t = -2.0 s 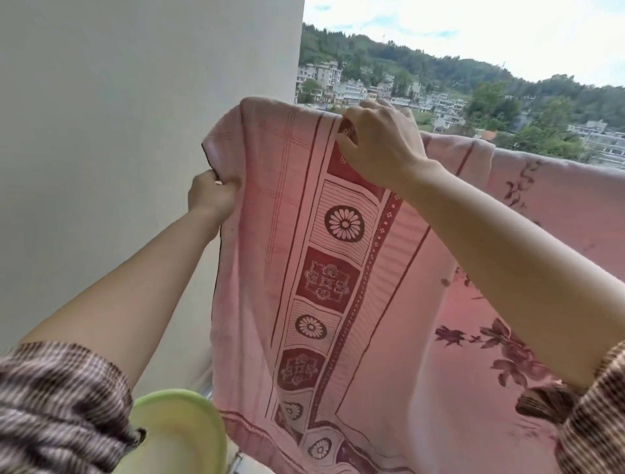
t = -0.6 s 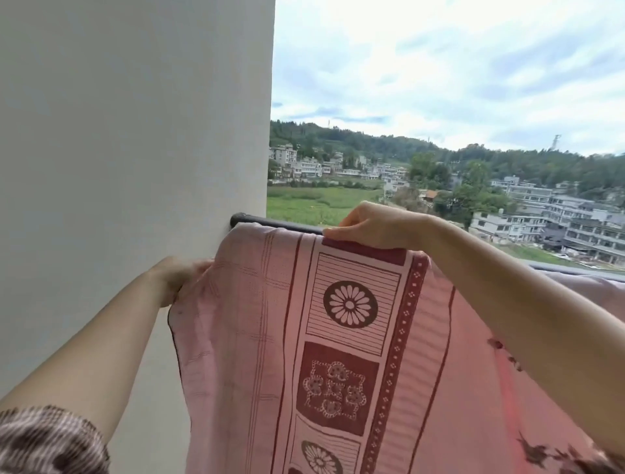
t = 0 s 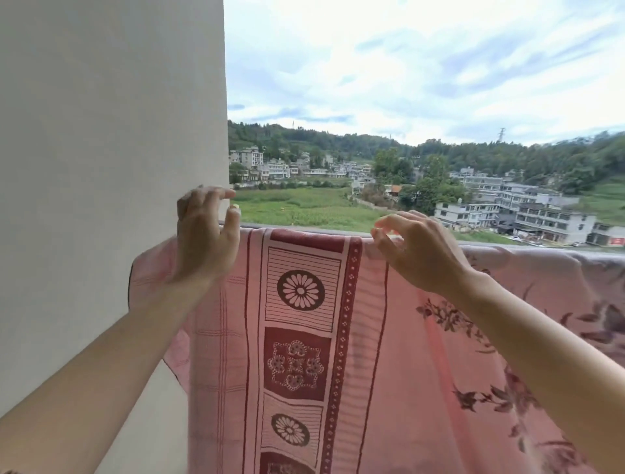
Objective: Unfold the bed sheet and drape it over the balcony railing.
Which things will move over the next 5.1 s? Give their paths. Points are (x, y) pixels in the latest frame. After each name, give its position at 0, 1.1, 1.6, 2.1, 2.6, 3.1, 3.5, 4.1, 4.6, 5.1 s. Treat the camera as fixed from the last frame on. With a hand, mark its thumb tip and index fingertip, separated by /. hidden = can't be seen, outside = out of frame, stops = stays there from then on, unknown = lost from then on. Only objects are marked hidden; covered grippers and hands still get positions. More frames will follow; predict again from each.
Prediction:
pink floral bed sheet: (439, 366) outside outside outside outside outside outside outside outside outside
left hand: (231, 205)/(230, 194) (405, 227)/(388, 232) (599, 222)/(520, 247) outside outside outside outside outside outside outside
right hand: (376, 228)/(376, 224) outside outside outside outside outside outside outside outside outside

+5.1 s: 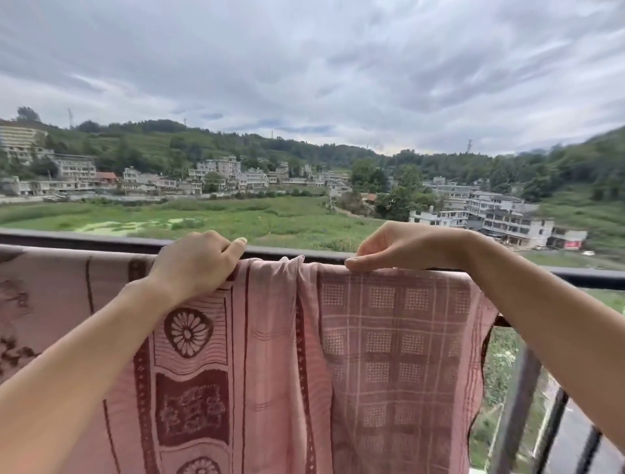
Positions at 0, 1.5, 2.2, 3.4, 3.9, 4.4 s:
pink floral bed sheet: (166, 362) (251, 471) (356, 467) (416, 469) (410, 442) (388, 465)
left hand: (245, 234)/(219, 272) (563, 367)/(538, 363) (562, 339)/(603, 381) (586, 363)/(621, 391) (559, 354)/(551, 326) (540, 292)/(501, 264)
right hand: (342, 263)/(368, 282) (513, 262)/(487, 277) (535, 318)/(523, 310) (566, 341)/(558, 346) (575, 319)/(577, 267) (599, 309)/(586, 298)

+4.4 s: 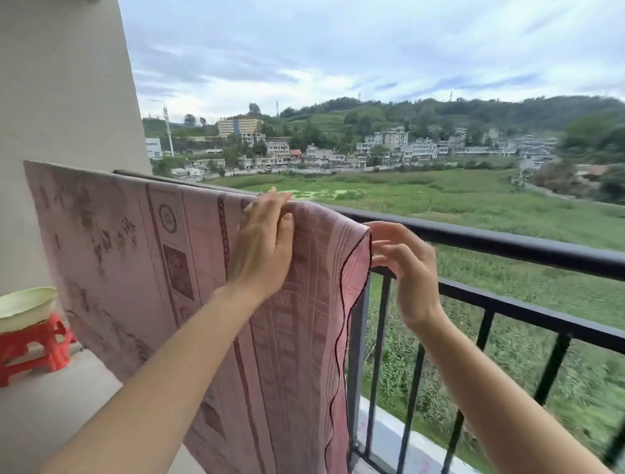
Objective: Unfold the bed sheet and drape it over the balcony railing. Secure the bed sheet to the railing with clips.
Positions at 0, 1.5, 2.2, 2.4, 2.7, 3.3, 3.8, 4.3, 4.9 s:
pink floral bed sheet: (161, 293) outside outside outside outside outside (234, 293) (234, 298) (229, 298)
pale gray plastic clip: hidden hidden hidden hidden hidden outside (392, 407) (377, 386) (359, 379)

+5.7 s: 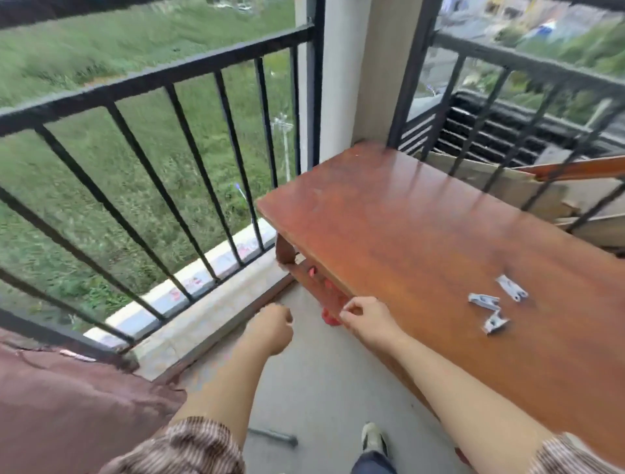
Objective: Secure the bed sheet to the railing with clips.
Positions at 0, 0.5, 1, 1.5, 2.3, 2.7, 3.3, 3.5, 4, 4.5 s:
pink floral bed sheet: (68, 410) (68, 410) (68, 410) (68, 410) outside outside outside outside outside outside
pale gray plastic clip: (495, 323) (495, 323) (485, 331) (414, 312) (174, 368) (177, 361) (144, 373) (137, 373) (130, 376) hidden
left hand: (284, 323)/(291, 320) (423, 333)/(416, 312) (451, 344)/(433, 307) (368, 349)/(364, 317) (100, 394)/(101, 379) (114, 378)/(114, 375) (91, 367)/(110, 352) (94, 364)/(111, 348) (98, 364)/(113, 354) (165, 351)/(178, 348)
right hand: (342, 315)/(341, 319) (503, 333)/(495, 325) (501, 327)/(492, 320) (411, 309)/(426, 318) (169, 369)/(192, 379) (179, 364)/(190, 375) (157, 371)/(167, 364) (151, 370)/(156, 366) (131, 387)/(137, 378) (207, 357)/(214, 344)

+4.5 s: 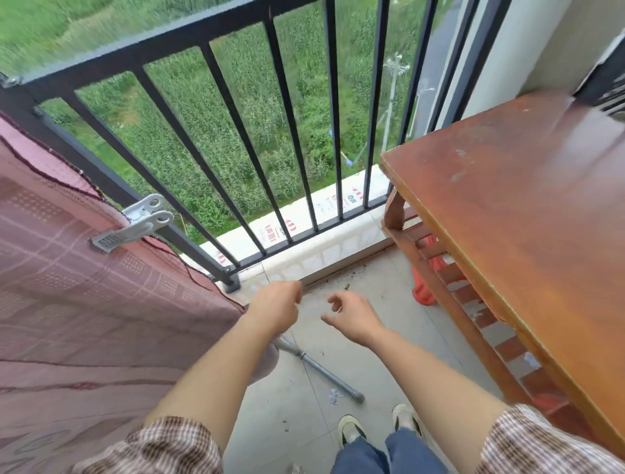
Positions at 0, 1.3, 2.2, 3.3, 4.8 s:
pale gray plastic clip: hidden outside (411, 358) outside hidden
left hand: (287, 297)/(298, 297) outside/(595, 331) (367, 383)/(351, 362) outside unknown
right hand: (323, 314)/(328, 301) outside (417, 378)/(426, 374) outside unknown

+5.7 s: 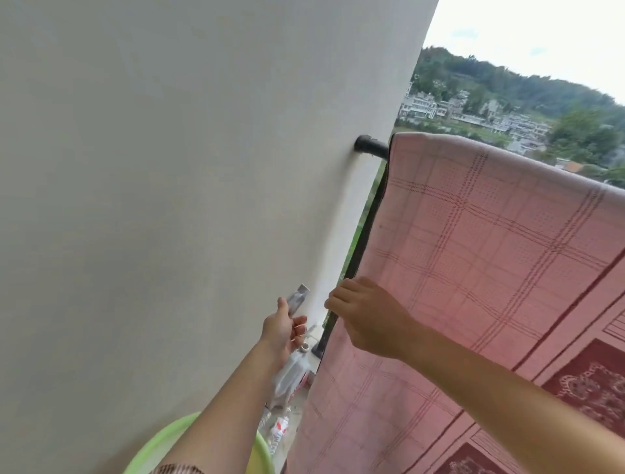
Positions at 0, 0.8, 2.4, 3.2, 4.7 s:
pink floral bed sheet: (498, 323) (490, 310) (498, 285) (476, 290) (458, 314)
pale gray plastic clip: (296, 300) (368, 280) (372, 248) (365, 252) (344, 270)
left hand: (282, 297)/(303, 304) (356, 268)/(374, 284) (355, 242)/(366, 254) (351, 247)/(362, 266) (335, 273)/(338, 267)
right hand: (351, 317)/(333, 312) (377, 252)/(382, 258) (411, 167)/(414, 168) (382, 226)/(395, 198) (369, 250)/(365, 253)

